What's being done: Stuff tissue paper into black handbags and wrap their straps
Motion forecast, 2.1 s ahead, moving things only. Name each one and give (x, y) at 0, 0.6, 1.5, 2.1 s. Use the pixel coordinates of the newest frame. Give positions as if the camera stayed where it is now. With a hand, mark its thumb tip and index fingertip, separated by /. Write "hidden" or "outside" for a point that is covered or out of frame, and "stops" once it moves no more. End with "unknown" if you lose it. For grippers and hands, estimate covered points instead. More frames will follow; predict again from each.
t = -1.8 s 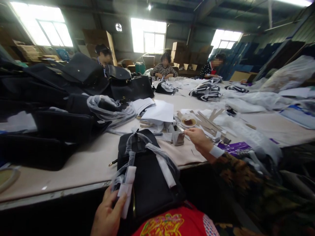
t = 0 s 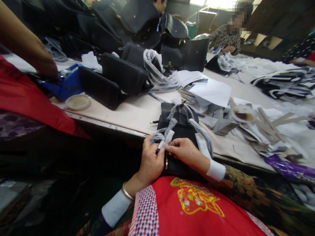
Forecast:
left hand: (163, 147)/(165, 146) (163, 147)/(166, 147) (170, 150)/(166, 145) (167, 144)/(159, 136)
right hand: (165, 147)/(168, 152) (168, 148)/(167, 151) (165, 148)/(167, 153) (179, 155)/(172, 153)

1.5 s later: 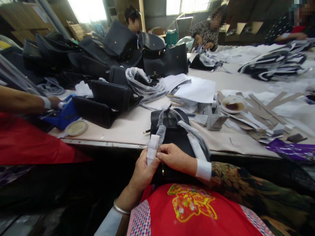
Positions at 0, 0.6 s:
left hand: (159, 158)/(158, 153) (158, 153)/(151, 145)
right hand: (157, 157)/(159, 161) (168, 162)/(162, 161)

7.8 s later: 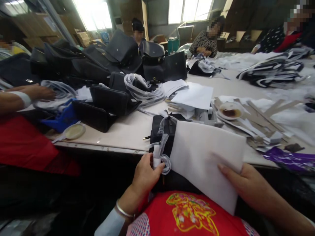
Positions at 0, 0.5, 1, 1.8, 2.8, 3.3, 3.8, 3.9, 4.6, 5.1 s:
white foam wrapping sheet: (208, 161) (205, 172) (180, 160) (182, 153) (184, 152) (181, 154) (176, 158) (176, 158) (178, 169) (188, 172)
left hand: (163, 164)/(158, 159) (160, 160)/(161, 156) (160, 158)/(160, 156) (157, 161)/(157, 159) (154, 161)/(156, 159) (147, 180)/(154, 177) (146, 180)/(147, 186) (146, 182)/(148, 188) (183, 152)/(189, 136) (182, 142)/(183, 141)
right hand: (217, 165)/(213, 165) (219, 170)/(211, 163) (195, 151)/(190, 146) (167, 183)/(166, 179) (162, 175)/(159, 171) (162, 181)/(158, 179) (169, 183)/(169, 185) (172, 182)/(169, 183) (192, 163)/(193, 149) (194, 157)/(197, 140)

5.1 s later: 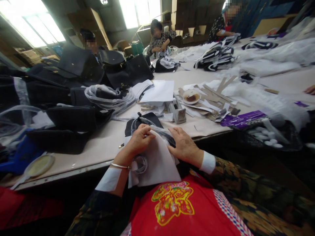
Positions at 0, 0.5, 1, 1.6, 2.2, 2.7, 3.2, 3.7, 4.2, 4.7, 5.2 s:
long plastic-covered black strap: (164, 133) (166, 133) (157, 132) (157, 139) (138, 150) (160, 134) (148, 138) (145, 138) (150, 144) (155, 149) (155, 149)
white foam wrapping sheet: (157, 161) (157, 159) (160, 161) (160, 161) (156, 152) (149, 143) (154, 141) (153, 141) (157, 144) (154, 152) (156, 152)
small white foam roll: hidden hidden hidden hidden hidden hidden (172, 155) (180, 159) (168, 178) (170, 185) (163, 180)
left hand: (153, 136)/(154, 136) (150, 138)/(151, 136) (155, 133)/(156, 131) (159, 134)/(164, 139) (138, 132)/(144, 140) (171, 163)/(165, 154) (160, 152)/(158, 153) (159, 152)/(158, 154) (164, 167)/(163, 161) (122, 147)/(123, 146) (133, 141)/(130, 143)
right hand: (167, 146)/(167, 130) (169, 136)/(172, 137) (155, 115)/(150, 111) (167, 128)/(160, 123) (168, 157)/(175, 159) (161, 141)/(162, 144) (168, 143)/(170, 147) (179, 166)/(177, 160) (176, 159)/(175, 161) (174, 166)/(175, 167) (182, 162)/(177, 161)

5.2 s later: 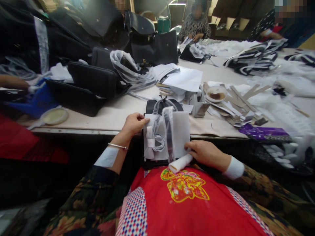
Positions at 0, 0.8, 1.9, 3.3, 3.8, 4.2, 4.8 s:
long plastic-covered black strap: (170, 134) (170, 134) (162, 129) (124, 110) (124, 116) (120, 115) (125, 122)
white foam wrapping sheet: (168, 136) (168, 135) (176, 126) (168, 143) (167, 143) (169, 140) (166, 137)
left hand: (149, 119)/(144, 121) (146, 118)/(142, 121) (176, 138)/(173, 138) (145, 109)/(141, 113) (145, 119)/(144, 121) (144, 122)/(147, 122) (143, 120)/(140, 120)
right hand: (191, 152)/(186, 150) (178, 118)/(182, 119) (181, 146)/(176, 145) (161, 139)/(156, 126) (161, 137)/(157, 124) (159, 137)/(158, 123) (160, 139)/(155, 128)

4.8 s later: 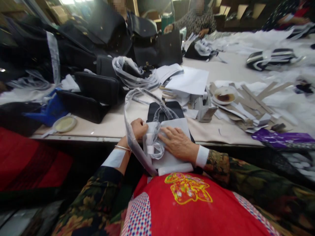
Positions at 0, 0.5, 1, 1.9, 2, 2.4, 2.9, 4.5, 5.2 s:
long plastic-covered black strap: (129, 128) (102, 150) (170, 119) (178, 120) (178, 120) (173, 114) (191, 114) (170, 112) hidden
white foam wrapping sheet: (168, 147) (181, 161) stops
left hand: (146, 126)/(143, 127) (96, 145)/(110, 140) (149, 53)/(173, 73) (186, 108)/(184, 117) (184, 108)/(182, 115) (170, 84)/(174, 92) unknown
right hand: (163, 147)/(158, 135) (167, 146)/(161, 140) (159, 125)/(156, 127) (170, 99)/(170, 107) (172, 102)/(175, 109) (168, 133)/(173, 144) (215, 172)/(215, 183) (187, 139)/(176, 140) (189, 135)/(185, 134)

